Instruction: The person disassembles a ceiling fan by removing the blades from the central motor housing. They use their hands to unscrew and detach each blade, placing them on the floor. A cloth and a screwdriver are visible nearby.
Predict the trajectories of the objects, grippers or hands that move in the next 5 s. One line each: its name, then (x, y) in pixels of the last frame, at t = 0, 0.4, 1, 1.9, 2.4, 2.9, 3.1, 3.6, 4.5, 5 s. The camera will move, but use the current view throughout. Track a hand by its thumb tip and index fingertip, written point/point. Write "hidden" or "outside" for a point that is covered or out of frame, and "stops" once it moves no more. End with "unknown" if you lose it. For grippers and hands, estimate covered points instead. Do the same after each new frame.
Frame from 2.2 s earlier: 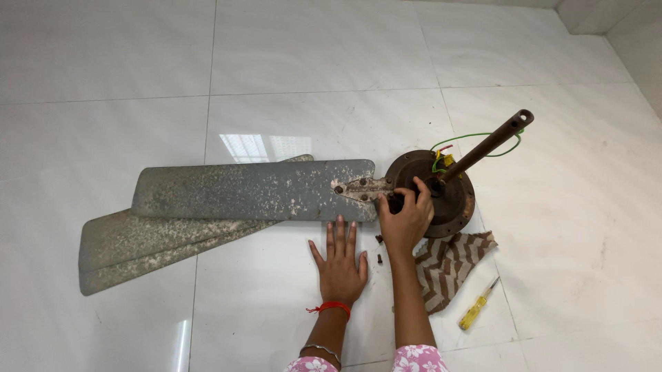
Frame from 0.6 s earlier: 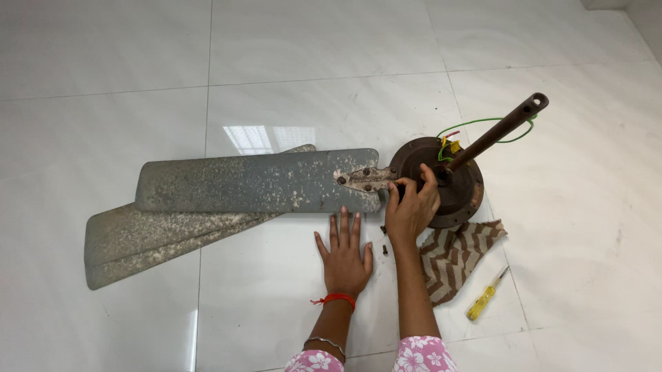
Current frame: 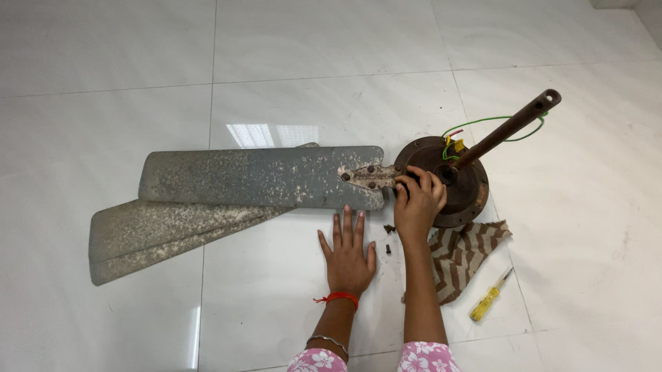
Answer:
grey speckled fan blade with bracket: (263, 177) (263, 177) (263, 177) (263, 177) (263, 177) (263, 177) (263, 177) (263, 177) (268, 168) (272, 159)
small dark screw: (398, 183) (398, 181) (396, 181) (394, 181) (395, 176) (392, 200) (381, 231) (387, 235) stops
right hand: (400, 185)/(398, 181) (396, 182)/(402, 182) (395, 180)/(403, 182) (406, 183)/(397, 184) (395, 177)/(399, 170) (394, 203)/(394, 195) (382, 232)/(381, 227) (399, 177)/(406, 172) (398, 169)/(401, 168) (403, 176)/(410, 172)

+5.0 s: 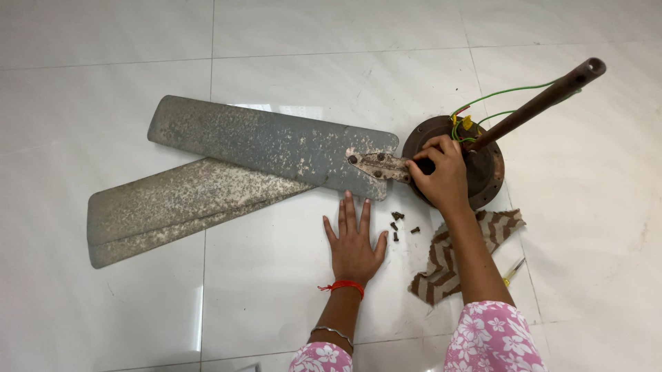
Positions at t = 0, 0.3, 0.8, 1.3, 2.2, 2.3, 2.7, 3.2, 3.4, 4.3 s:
grey speckled fan blade with bracket: (275, 145) (276, 144) (261, 148) (265, 188) (248, 175) (245, 173) (243, 172) (247, 171) (248, 171) (252, 170)
left hand: (383, 231)/(365, 200) (382, 231)/(365, 200) (330, 194)/(317, 190) (349, 204)/(348, 203) (342, 203)/(336, 201) (341, 205)/(339, 201) (341, 203)/(339, 210) stops

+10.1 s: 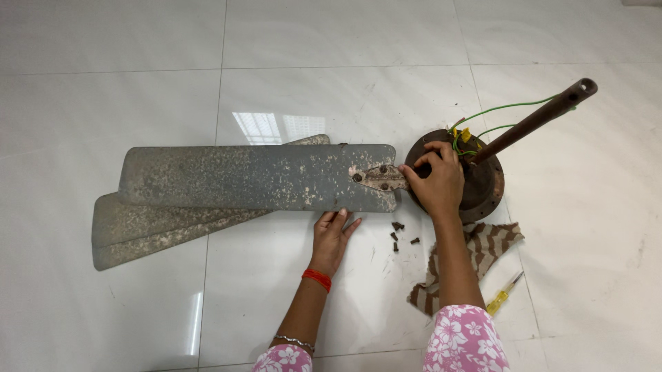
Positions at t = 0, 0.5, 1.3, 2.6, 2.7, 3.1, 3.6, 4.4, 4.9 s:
small dark screw: (407, 167) (414, 165) (408, 166) (409, 168) (411, 166) (412, 168) (410, 167) (422, 166) (424, 167)
right hand: (405, 169)/(419, 170) (413, 166)/(419, 163) (405, 169)/(418, 169) (405, 169)/(423, 169) (406, 167)/(421, 169) (414, 169)/(413, 166) (405, 167)/(421, 170) (434, 164)/(422, 163) (430, 163)/(423, 166)

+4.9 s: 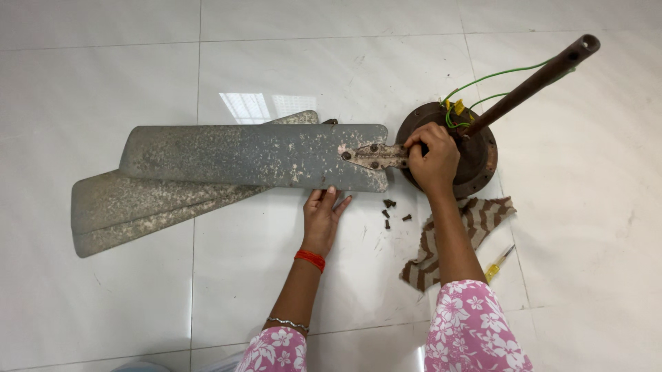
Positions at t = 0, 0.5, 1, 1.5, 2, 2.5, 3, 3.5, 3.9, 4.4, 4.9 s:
grey speckled fan blade with bracket: (255, 155) (247, 178) stops
brown zigzag cloth: (457, 241) (457, 241) (457, 241) (468, 228) (461, 221) (478, 166) (468, 160) (473, 157) (476, 172) (471, 173) (420, 137)
small dark screw: (412, 146) (415, 146) (399, 275) stops
left hand: (332, 189)/(336, 185) (323, 184)/(324, 177) (334, 196)/(344, 201) (407, 272)/(408, 263) (426, 158)/(404, 129) (402, 186)/(391, 155) (400, 188)/(394, 157) (398, 189)/(396, 158) (398, 191)/(396, 160) (396, 190)/(397, 159) (393, 198)/(398, 161)
right hand: (418, 143)/(412, 146) (417, 142)/(411, 144) (445, 245)/(439, 239) (411, 281)/(409, 268) (436, 252)/(442, 236) (457, 178)/(461, 161) (473, 134)/(475, 120) (456, 112)/(453, 101) (477, 158)/(477, 142) (470, 162)/(481, 142) (421, 102)/(430, 95)

